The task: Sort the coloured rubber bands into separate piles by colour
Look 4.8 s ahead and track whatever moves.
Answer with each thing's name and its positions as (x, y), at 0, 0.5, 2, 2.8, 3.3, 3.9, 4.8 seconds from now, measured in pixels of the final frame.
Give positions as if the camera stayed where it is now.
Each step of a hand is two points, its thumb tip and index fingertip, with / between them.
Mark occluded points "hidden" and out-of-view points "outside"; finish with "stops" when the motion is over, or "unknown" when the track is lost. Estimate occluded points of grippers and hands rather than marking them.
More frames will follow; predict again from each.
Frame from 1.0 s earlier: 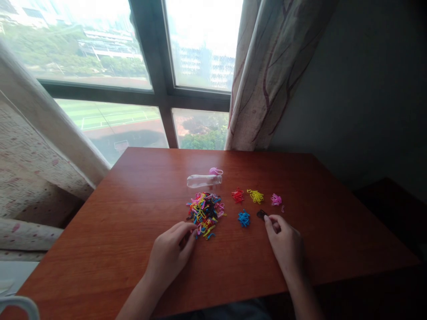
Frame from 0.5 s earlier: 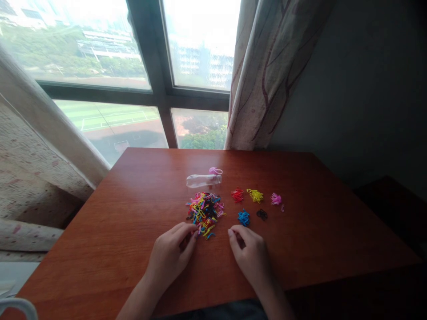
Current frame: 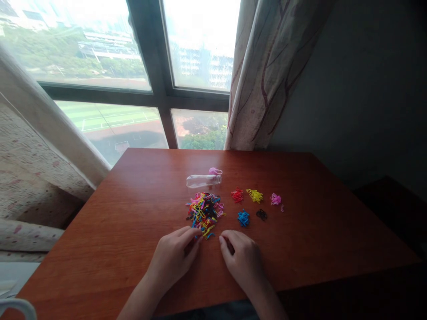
blue rubber band: (209, 236) (209, 236) (244, 214) hidden hidden hidden hidden
yellow rubber band: hidden hidden hidden (212, 231) (213, 232) (234, 214) hidden
left hand: (198, 239)/(202, 237) (198, 239)/(202, 238) (239, 214)/(240, 217) (196, 235)/(200, 233) (196, 236)/(201, 234) (197, 236)/(201, 235) (189, 229)/(192, 228)
right hand: (225, 238)/(221, 244) (224, 238)/(220, 243) (226, 240)/(221, 245) (221, 233)/(215, 232) (222, 235)/(218, 237) (241, 216)/(238, 217) (239, 222)/(234, 222)

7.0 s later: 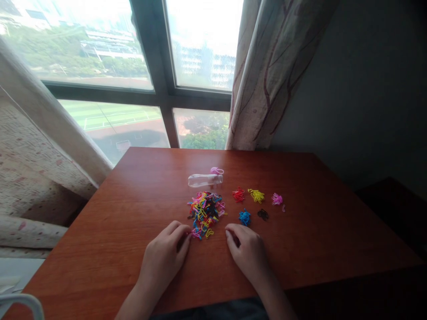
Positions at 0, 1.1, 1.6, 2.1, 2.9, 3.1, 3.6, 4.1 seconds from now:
pink rubber band: hidden (204, 233) (239, 215) (280, 201) hidden hidden hidden hidden
left hand: (190, 235)/(191, 236) (192, 234)/(196, 232) (192, 234)/(196, 232) (191, 235)/(196, 232) (206, 240)/(205, 240) stops
right hand: (231, 233)/(225, 233) (212, 236)/(207, 236) (245, 219)/(241, 220) (283, 202)/(283, 204) (239, 230)/(234, 231) (237, 232)/(232, 234) stops

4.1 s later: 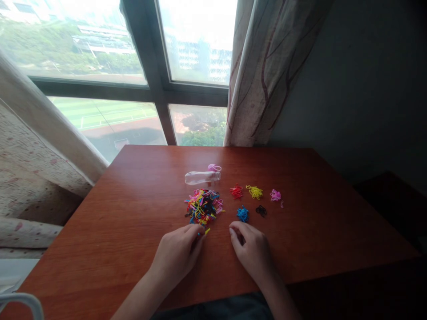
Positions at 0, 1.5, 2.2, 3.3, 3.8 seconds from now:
yellow rubber band: (207, 232) (255, 188) hidden hidden hidden
left hand: (201, 236)/(202, 239) (251, 189)/(250, 188) (189, 228)/(194, 227) (196, 242)/(203, 241) (189, 236)/(196, 234)
right hand: (235, 230)/(229, 232) (233, 231)/(227, 232) (232, 232)/(226, 234) (219, 237)/(213, 239) (206, 236)/(199, 237)

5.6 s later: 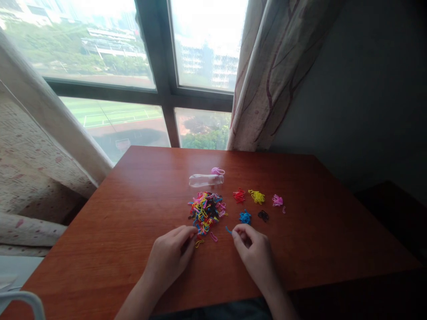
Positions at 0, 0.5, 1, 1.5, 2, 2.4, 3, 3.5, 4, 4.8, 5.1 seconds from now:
blue rubber band: (228, 230) (248, 220) hidden hidden hidden hidden hidden hidden hidden hidden hidden
pink rubber band: (213, 236) (213, 236) (213, 236) (213, 236) (213, 236) (217, 235) (281, 204) hidden hidden hidden hidden
yellow rubber band: (199, 243) (199, 243) (199, 243) (199, 243) (199, 243) (199, 243) (199, 243) (199, 243) (205, 242) (244, 211) (261, 194)
left hand: (193, 237)/(197, 236) (193, 237)/(198, 236) (193, 237)/(197, 236) (193, 238)/(198, 236) (194, 238)/(198, 236) (194, 238)/(198, 236) (193, 237)/(197, 236) (195, 247)/(197, 244) (195, 249)/(196, 247) (230, 213)/(230, 216) (257, 196)/(256, 196)
right hand: (235, 232)/(233, 239) (252, 221)/(250, 225) (247, 224)/(244, 227) (226, 241)/(221, 246) (221, 242)/(217, 245) (226, 240)/(221, 244) (285, 204)/(284, 206) (244, 231)/(241, 231) (227, 240)/(223, 244) (227, 242)/(223, 246) (227, 241)/(221, 242)

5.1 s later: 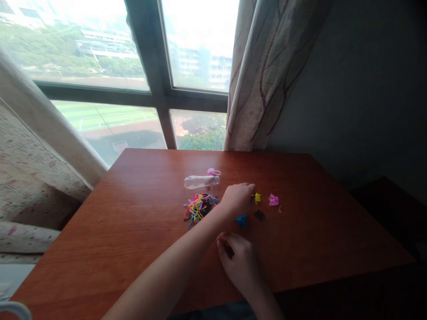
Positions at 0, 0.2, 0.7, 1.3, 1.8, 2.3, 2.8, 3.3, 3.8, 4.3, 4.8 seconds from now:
red rubber band: hidden hidden hidden (195, 240) (195, 240) (198, 241) (217, 215) (239, 191) (232, 190) (232, 190) hidden
left hand: (253, 196)/(252, 196) (256, 198)/(256, 194) (210, 228)/(214, 229) (186, 241)/(191, 239) (189, 241)/(191, 242) (193, 246)/(194, 247) (212, 219)/(214, 220) (234, 195)/(233, 197) (212, 215)/(216, 215) (189, 239)/(194, 237) (190, 238)/(195, 236)
right hand: (223, 242)/(217, 244) (224, 243)/(218, 245) (221, 242)/(216, 245) (220, 240)/(215, 243) (220, 241)/(215, 245) (220, 240)/(214, 244) (220, 241)/(215, 243) (221, 242)/(214, 244) (220, 242)/(214, 243) (216, 239)/(211, 242) (204, 238)/(202, 242)

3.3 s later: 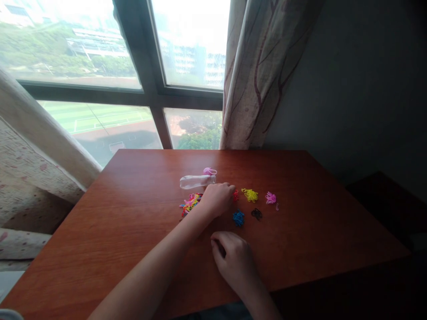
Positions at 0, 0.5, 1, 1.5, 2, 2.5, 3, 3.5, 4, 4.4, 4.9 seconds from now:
pink rubber band: (191, 237) (191, 237) (191, 237) (193, 237) (193, 236) (193, 241) (203, 239) (194, 241) (204, 242) (273, 206) (276, 206)
red rubber band: hidden hidden hidden hidden hidden (195, 243) (206, 240) (195, 242) (193, 242) (193, 239) (196, 238)
left hand: (230, 195)/(230, 196) (207, 216)/(212, 215) (185, 241)/(190, 239) (186, 240)/(191, 238) (185, 239)/(190, 238) (186, 239)/(190, 239) (188, 241)/(191, 240) (189, 246)/(195, 245) (189, 242)/(192, 242) stops
right hand: (218, 243)/(211, 245) (217, 242)/(211, 244) (212, 240)/(208, 243) (200, 240)/(199, 244) (199, 238)/(198, 240) (203, 243)/(201, 246) (213, 242)/(211, 246) (201, 245)/(200, 248) (212, 244)/(211, 249) (277, 207)/(278, 210) (280, 208)/(279, 209)

